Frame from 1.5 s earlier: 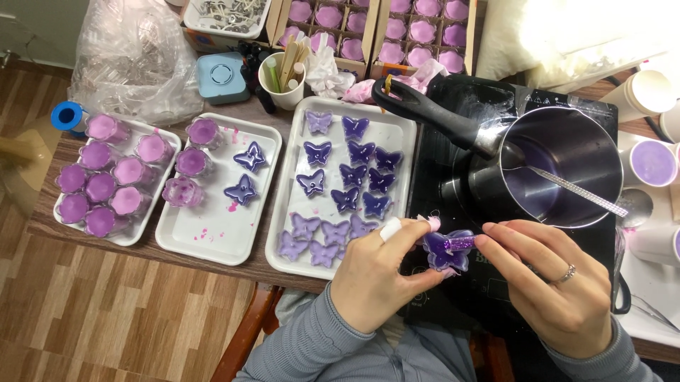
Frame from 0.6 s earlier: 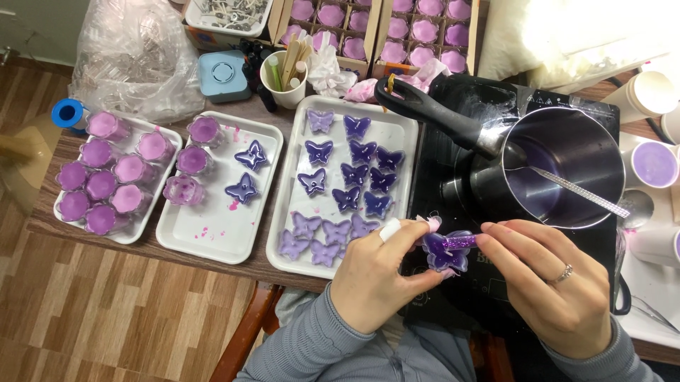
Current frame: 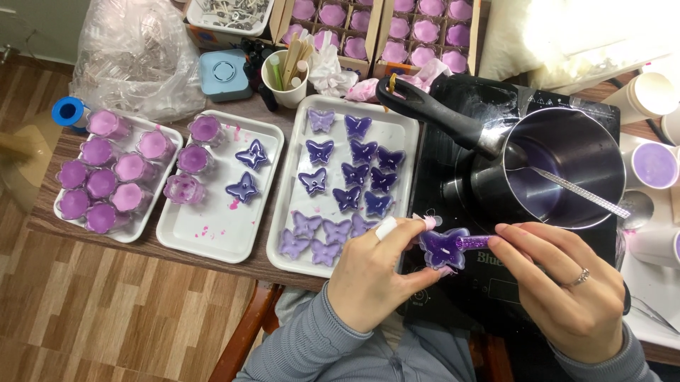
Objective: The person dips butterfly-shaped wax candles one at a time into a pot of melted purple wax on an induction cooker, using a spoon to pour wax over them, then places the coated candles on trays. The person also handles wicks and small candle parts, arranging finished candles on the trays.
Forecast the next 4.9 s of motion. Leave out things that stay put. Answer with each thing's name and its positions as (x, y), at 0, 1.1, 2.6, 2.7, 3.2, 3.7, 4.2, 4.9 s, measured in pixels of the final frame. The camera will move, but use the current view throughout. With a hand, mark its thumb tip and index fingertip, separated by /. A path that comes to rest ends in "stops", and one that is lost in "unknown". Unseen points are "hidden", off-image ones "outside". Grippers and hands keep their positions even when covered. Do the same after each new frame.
dark purple butterfly candle: (443, 248) (442, 242) (430, 251) stops
purple glitter tube: (480, 243) (474, 253) (493, 244) (491, 243) (476, 234) (429, 224) (402, 215) (417, 225)
small translucent tube cap: hidden hidden (441, 217) (441, 217) (441, 217) hidden hidden (453, 204)
left hand: (442, 273)/(426, 220) (444, 268)/(425, 215) (428, 270)/(418, 228) (428, 270)/(418, 229) (427, 256)/(415, 210) (421, 236)/(418, 213) (397, 227)/(392, 209) (414, 240)/(409, 216)
right hand: (521, 253)/(498, 232) (506, 259)/(496, 246) (489, 257)/(498, 231) (487, 256)/(495, 231) (471, 247)/(479, 219) (445, 238)/(447, 205) (427, 215)/(443, 204) (462, 211)/(461, 196)

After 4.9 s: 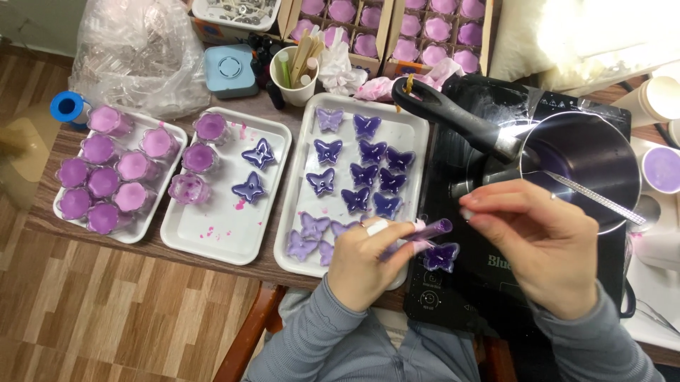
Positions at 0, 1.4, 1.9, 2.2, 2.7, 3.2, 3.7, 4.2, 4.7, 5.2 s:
purple glitter tube: (427, 231) (418, 238) (396, 229) (384, 218) (370, 208) (386, 211) (400, 217) (402, 219) (394, 218) (367, 203)
small translucent tube cap: (466, 212) (439, 234) (416, 223) (403, 212) (389, 203) (409, 208) (423, 215) (424, 216) (412, 212) (377, 199)
left hand: (424, 246)/(419, 222) (405, 250)/(402, 230) (388, 241)/(382, 221) (371, 231)/(366, 213) (359, 220)/(354, 201) (371, 221)/(368, 202) (384, 226)/(384, 205) (390, 228)/(388, 207) (383, 227)/(386, 204) (360, 218)/(358, 195)
right hand: (475, 219)/(474, 204) (432, 248)/(446, 221) (406, 234)/(424, 219) (403, 228)/(398, 204) (387, 222)/(389, 200) (409, 228)/(420, 212) (408, 240)/(429, 216) (417, 235)/(429, 217) (412, 233)/(427, 218) (371, 217)/(377, 198)

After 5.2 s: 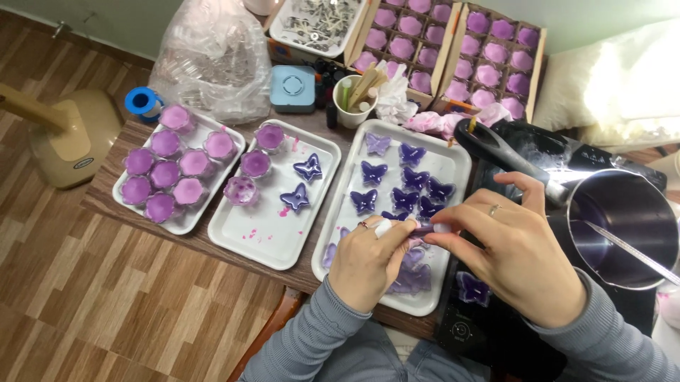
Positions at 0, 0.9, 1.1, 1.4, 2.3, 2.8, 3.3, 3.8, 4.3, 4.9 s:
purple glitter tube: (424, 229) (343, 138) (343, 106) (345, 97) (344, 106) (350, 109) (351, 111) hidden hidden hidden
small translucent tube cap: (441, 228) (348, 123) (347, 92) (347, 87) (345, 101) (351, 104) (352, 106) hidden hidden hidden
gold glitter tube: hidden hidden hidden hidden hidden hidden hidden (395, 121) (470, 274) (519, 338)
left hand: (411, 242)/(413, 220) (346, 150)/(338, 129) (347, 116)/(339, 100) (354, 102)/(343, 94) (352, 107)/(343, 95) (353, 117)/(346, 105) (353, 116)/(347, 105) (347, 127)/(348, 99) (471, 291)/(473, 262) (515, 350)/(529, 332)
right hand: (431, 243)/(437, 226) (369, 99)/(370, 91) (373, 93)/(369, 85) (371, 89)/(376, 89) (376, 88)/(374, 86) (369, 118)/(358, 110) (370, 95)/(362, 92) (418, 112)/(419, 102) (496, 272)/(503, 258) (544, 349)/(547, 333)

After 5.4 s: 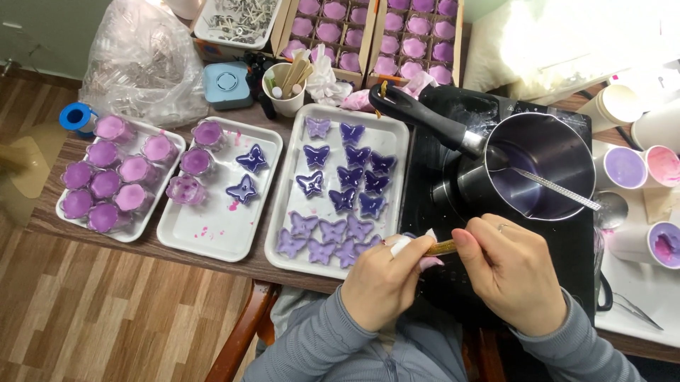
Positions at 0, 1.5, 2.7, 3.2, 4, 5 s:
gold glitter tube: (441, 248) (431, 250) (434, 256) (417, 240) (392, 217) (401, 228)
left hand: (432, 262)/(431, 233) (429, 258)/(420, 253) (426, 239)/(410, 274) (416, 217)/(413, 215) (398, 218)/(386, 215) (405, 234)/(394, 230)
right hand: (456, 229)/(477, 252) (439, 224)/(453, 244) (437, 215)/(457, 238) (418, 186)/(426, 214) (400, 189)/(407, 214) (412, 220)/(428, 228)

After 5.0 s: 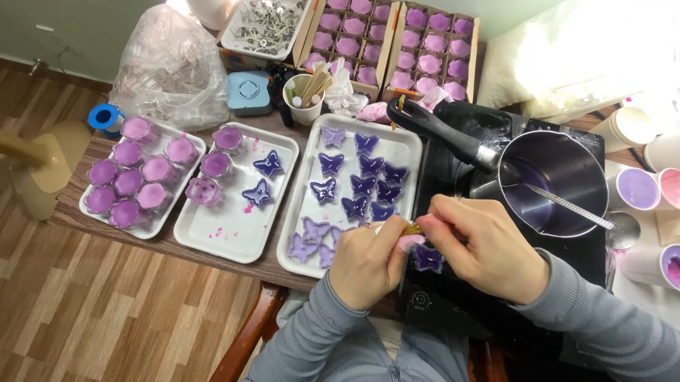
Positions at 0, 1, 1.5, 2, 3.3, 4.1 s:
gold glitter tube: (412, 229) (411, 221) (426, 218) (421, 253) hidden hidden
left hand: (417, 235)/(405, 232) (414, 230)/(415, 219) (420, 226)/(417, 204) (408, 245)/(396, 279) (297, 138)/(286, 117) (294, 141)/(280, 108)
right hand: (424, 222)/(439, 231) (431, 218)/(434, 218) (440, 204)/(446, 229) (421, 229)/(443, 243) (311, 97)/(312, 85) (318, 70)/(328, 72)

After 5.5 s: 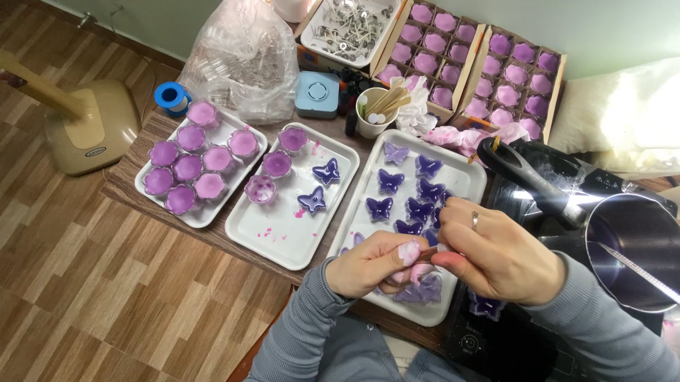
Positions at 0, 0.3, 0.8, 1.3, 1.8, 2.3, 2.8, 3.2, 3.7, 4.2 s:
copper glitter tube: (427, 255) (429, 262) (443, 239) (443, 238) (439, 235) (436, 230) (398, 193) (374, 109) (373, 94) hidden
left hand: (413, 245)/(412, 279) (415, 253)/(420, 284) (443, 244)/(439, 236) (439, 244)/(436, 237) (434, 242)/(434, 235) (426, 236)/(431, 231) (396, 197)/(402, 194) (378, 151)/(356, 116) (373, 132)/(368, 109) (373, 127)/(372, 110)
right hand: (433, 263)/(448, 246) (445, 273)/(448, 258) (454, 222)/(470, 232) (455, 223)/(470, 229) (449, 239)/(461, 231) (435, 247)/(444, 228) (406, 199)/(397, 164) (384, 94)/(381, 74) (379, 78)/(388, 68) (380, 99)/(377, 95)

